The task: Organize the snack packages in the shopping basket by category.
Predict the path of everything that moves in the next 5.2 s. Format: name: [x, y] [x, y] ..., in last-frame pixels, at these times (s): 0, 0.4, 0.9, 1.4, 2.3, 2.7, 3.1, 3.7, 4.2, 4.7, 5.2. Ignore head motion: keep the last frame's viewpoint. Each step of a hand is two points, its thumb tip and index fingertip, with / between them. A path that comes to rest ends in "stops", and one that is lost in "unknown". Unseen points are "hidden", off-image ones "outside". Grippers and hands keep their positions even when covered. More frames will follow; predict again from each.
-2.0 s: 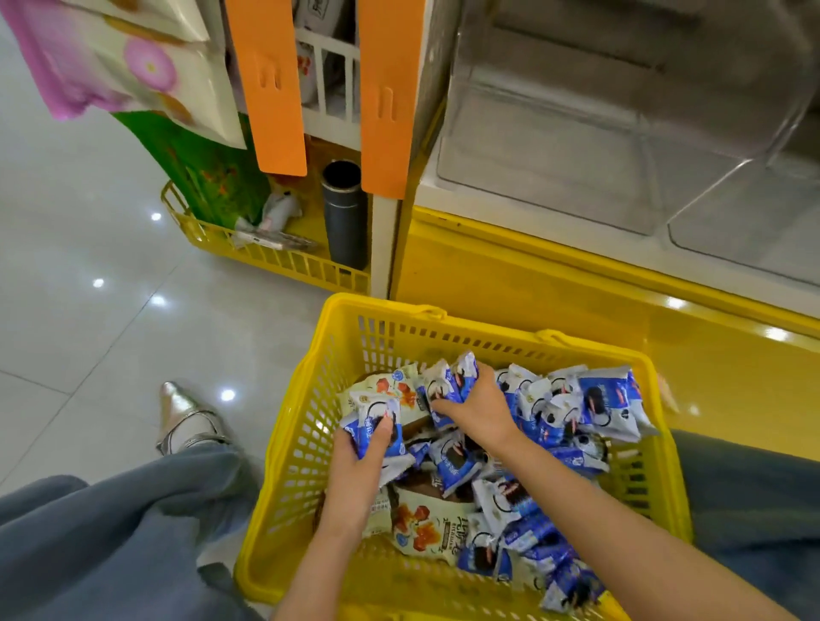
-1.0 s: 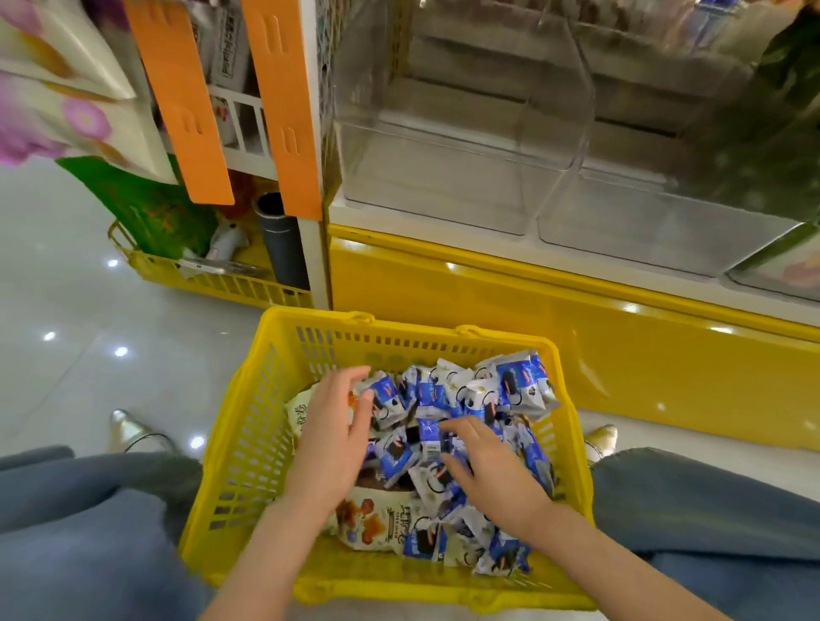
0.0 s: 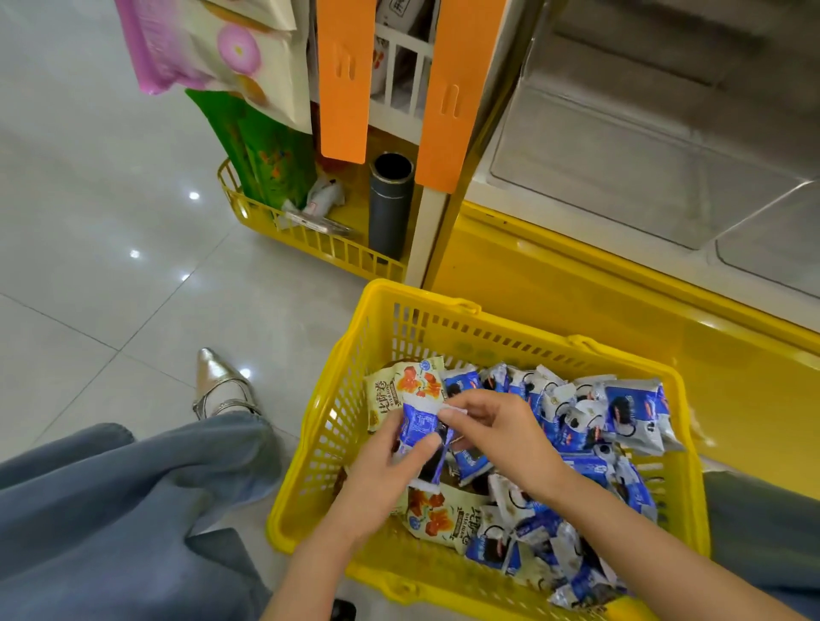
blue and white cookie packet: [422, 438] [390, 424] [387, 435] [398, 427] hidden hidden hidden hidden hidden hidden hidden
blue and white cookie packet: [469, 461] [467, 453] [461, 453] [425, 441] [457, 436] [626, 483] hidden hidden hidden hidden hidden
blue and white cookie packet: [463, 383] [463, 383] [463, 383] [463, 383] [510, 397] hidden hidden hidden hidden hidden hidden
blue and white cookie packet: hidden hidden hidden hidden hidden hidden hidden [460, 387] [457, 392] [474, 411] [600, 397]
left hand: [440, 436]/[436, 402] [405, 414]/[398, 391] [396, 421]/[390, 408] [427, 424]/[423, 410] [481, 450]/[445, 414] [643, 492]/[598, 444] [576, 438]/[587, 398] [343, 362]/[349, 365] [341, 358]/[347, 358] [465, 401]/[453, 378] [516, 543]/[505, 518]
right hand: [437, 410]/[431, 417] [471, 440]/[477, 431] [456, 439]/[469, 434] [446, 421]/[444, 424] [513, 380]/[520, 360] [664, 458]/[661, 436] [634, 452]/[623, 416] [471, 391]/[453, 366] [450, 392]/[455, 368] [468, 380]/[487, 400] [611, 377]/[617, 369]

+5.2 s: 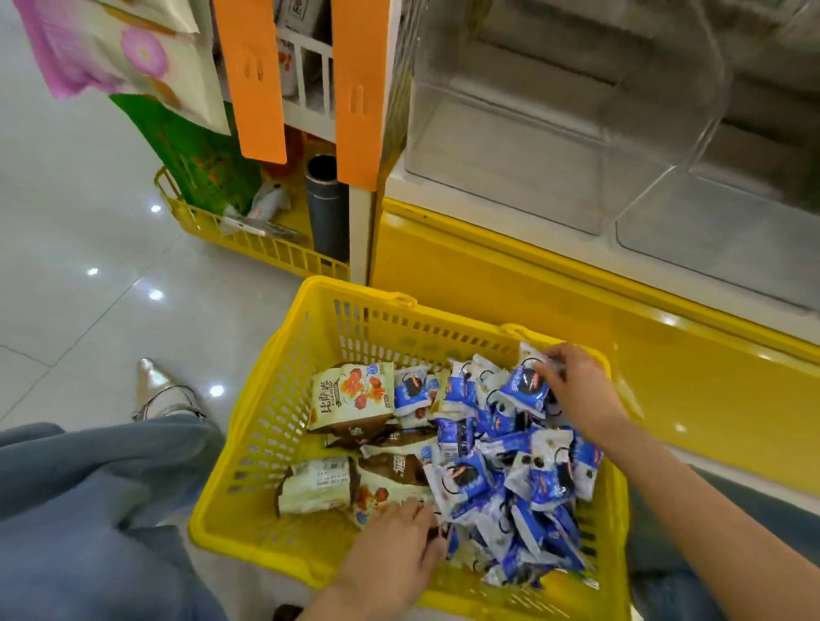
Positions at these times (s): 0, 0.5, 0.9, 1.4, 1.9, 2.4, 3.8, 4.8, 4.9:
cream and brown snack bag: [388, 487] [388, 487] [377, 504] [367, 475] [271, 370] [232, 354] [305, 384] [335, 379] [335, 379]
cream and brown snack bag: [315, 487] [315, 487] [315, 487] [315, 487] [315, 487] [313, 475] [336, 470] stops
left hand: [448, 527]/[441, 505] [259, 378]/[249, 360] [261, 385]/[261, 394] [257, 384]/[252, 382] [270, 367]/[272, 349] [229, 349]/[233, 341] [290, 370]/[271, 358] [265, 373]/[270, 382] [265, 372]/[270, 381]
right hand: [537, 361]/[544, 354] [386, 447]/[382, 416] [374, 494]/[385, 446] [365, 478]/[375, 433] [354, 348]/[332, 350] [325, 477]/[335, 440] [347, 377]/[338, 375] [399, 388]/[412, 396] [403, 391]/[417, 393]

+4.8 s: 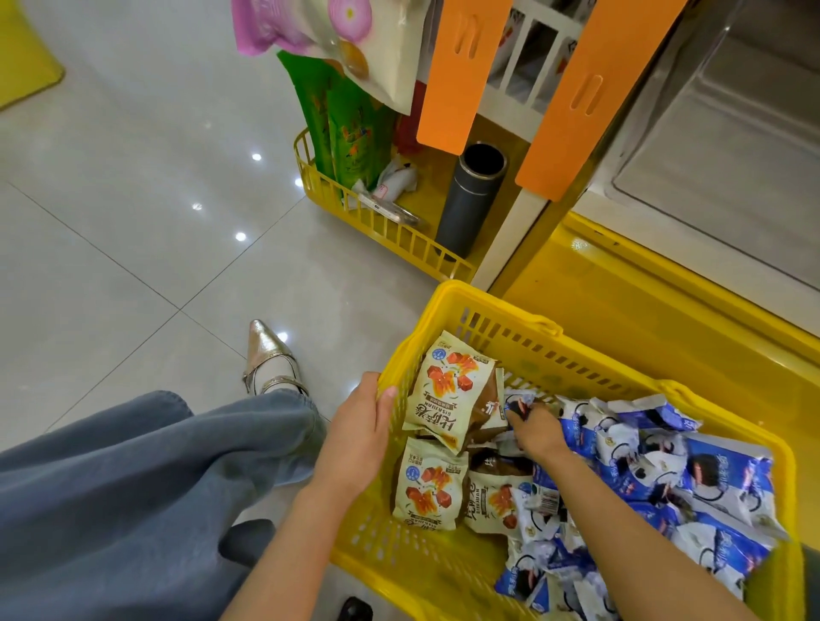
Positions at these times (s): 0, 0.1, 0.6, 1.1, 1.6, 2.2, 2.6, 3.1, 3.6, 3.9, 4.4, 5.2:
cream and brown snack bag: hidden hidden hidden hidden hidden hidden [601, 449] [601, 449] [597, 450] [623, 429] [535, 476] [412, 471]
blue and white cookie packet: [518, 405] [517, 407] [622, 422] hidden hidden hidden hidden hidden hidden hidden hidden hidden
bunch of blue and white cookie packets: hidden hidden hidden [658, 443] [648, 440] [645, 477] [507, 551] [490, 528] [490, 528] [490, 528] hidden hidden
left hand: [396, 383]/[395, 390] [396, 381]/[395, 388] [436, 386]/[432, 349] [600, 356]/[597, 335] [661, 433]/[618, 405] [623, 436]/[627, 454] [511, 524]/[510, 542] [586, 416]/[577, 390] [578, 418]/[569, 417] [592, 406]/[598, 400] [554, 400]/[553, 394] [405, 395]/[405, 371]
right hand: [507, 412]/[517, 423] [510, 417]/[522, 420] [637, 424]/[638, 396] [704, 457]/[729, 419] [657, 456]/[689, 420] [629, 502]/[671, 466] [546, 568]/[531, 558] [621, 436]/[658, 420] [612, 451]/[632, 419] [640, 461]/[662, 447] [527, 473]/[554, 413] [496, 471]/[497, 442]

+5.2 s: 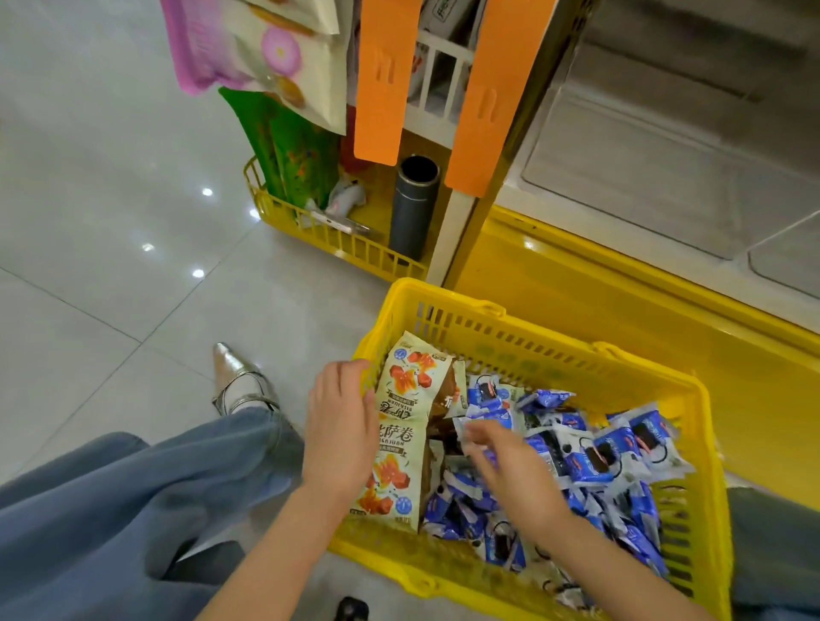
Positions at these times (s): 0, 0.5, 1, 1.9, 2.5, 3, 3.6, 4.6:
cream and brown snack bag: hidden hidden hidden hidden [507, 420] [507, 421] [509, 402] [427, 399]
cream and brown snack bag: hidden hidden hidden hidden hidden [574, 417] [603, 421] [531, 387]
left hand: [371, 383]/[369, 361] [504, 446]/[484, 395] [505, 454]/[491, 410] [533, 411]/[527, 389] [510, 399]/[506, 378] [518, 396]/[515, 397] [476, 347]/[486, 364] [432, 377]/[404, 357]
right hand: [463, 442]/[462, 418] [526, 456]/[549, 408] [524, 469]/[535, 416] [546, 431]/[539, 414] [533, 446]/[536, 440] [595, 410]/[604, 418] [652, 402]/[648, 426] [538, 378]/[547, 395]

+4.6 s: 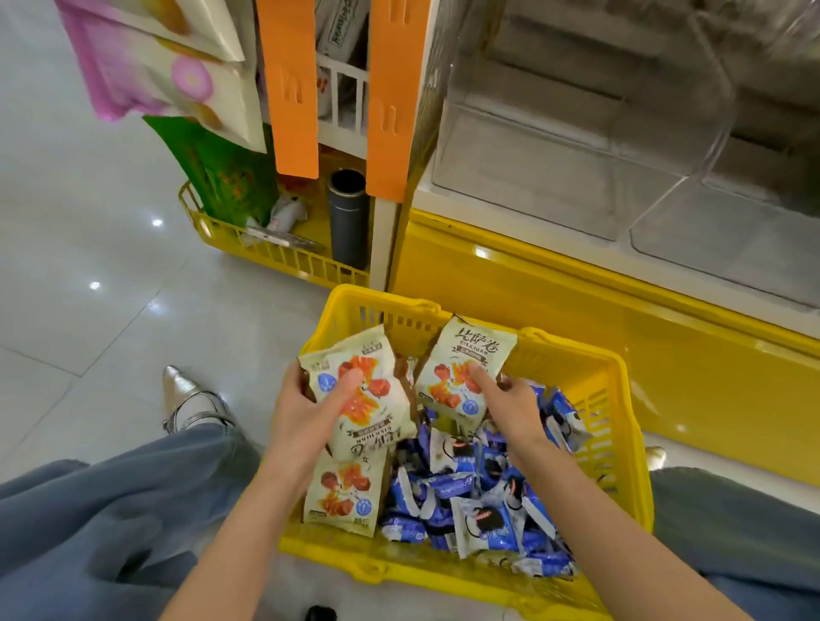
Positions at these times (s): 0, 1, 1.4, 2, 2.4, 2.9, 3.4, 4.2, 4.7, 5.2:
cream and brown snack bag: [359, 391] [368, 443] [338, 464] [321, 466] stops
cream and brown snack bag: [463, 371] [363, 357] [363, 357] [363, 357] [363, 357] [363, 357] [363, 357] hidden hidden hidden
cream and brown snack bag: hidden [462, 413] [462, 413] [462, 413] [457, 417] [481, 408] [494, 386] [359, 341] stops
left hand: [359, 368]/[335, 355] [322, 390]/[325, 381] [287, 413]/[294, 420] [447, 396]/[451, 387] [458, 415]/[448, 426] [471, 414]/[468, 421] [483, 368]/[482, 373] [300, 388]/[302, 394] [373, 392]/[382, 381] [447, 430]/[448, 422]
right hand: [467, 362]/[480, 379] [372, 445]/[374, 429] [339, 470]/[366, 501] [527, 404]/[544, 387] [514, 407]/[522, 385] [513, 394]/[528, 375] [483, 401]/[504, 342] [370, 330]/[397, 318] [465, 455]/[459, 425] [510, 440]/[519, 412]

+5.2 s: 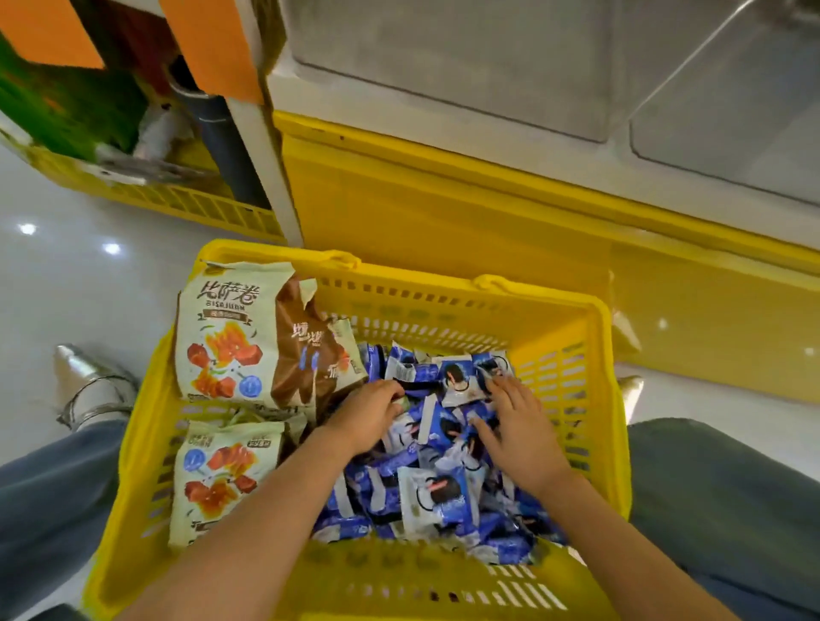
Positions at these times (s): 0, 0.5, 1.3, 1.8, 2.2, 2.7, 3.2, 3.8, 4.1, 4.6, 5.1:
cream and brown snack bag: hidden hidden [285, 496] [212, 497] stops
bunch of blue and white cookie packets: hidden hidden hidden hidden [453, 494] [462, 447] [453, 363] [439, 374] [439, 374] hidden hidden
bunch of blue and white cookie packets: hidden hidden hidden hidden hidden hidden hidden [472, 489] [481, 495] [461, 361] [448, 367]
left hand: [399, 401]/[402, 388] [395, 398]/[399, 404] [130, 410]/[144, 394] [127, 416]/[137, 394] [423, 474]/[410, 424] [466, 466]/[427, 413] [439, 368]/[422, 361] [475, 499]/[464, 462] [467, 521]/[468, 475] [436, 351]/[418, 334] [439, 463]/[435, 424]
right hand: [470, 411]/[484, 373] [447, 411]/[459, 359] [283, 485]/[305, 437] [271, 499]/[307, 432] [470, 533]/[504, 431] [478, 433]/[507, 376] [476, 362]/[498, 332] [471, 496]/[486, 425] [520, 504]/[503, 463] [485, 351]/[496, 331] [495, 453]/[495, 424]

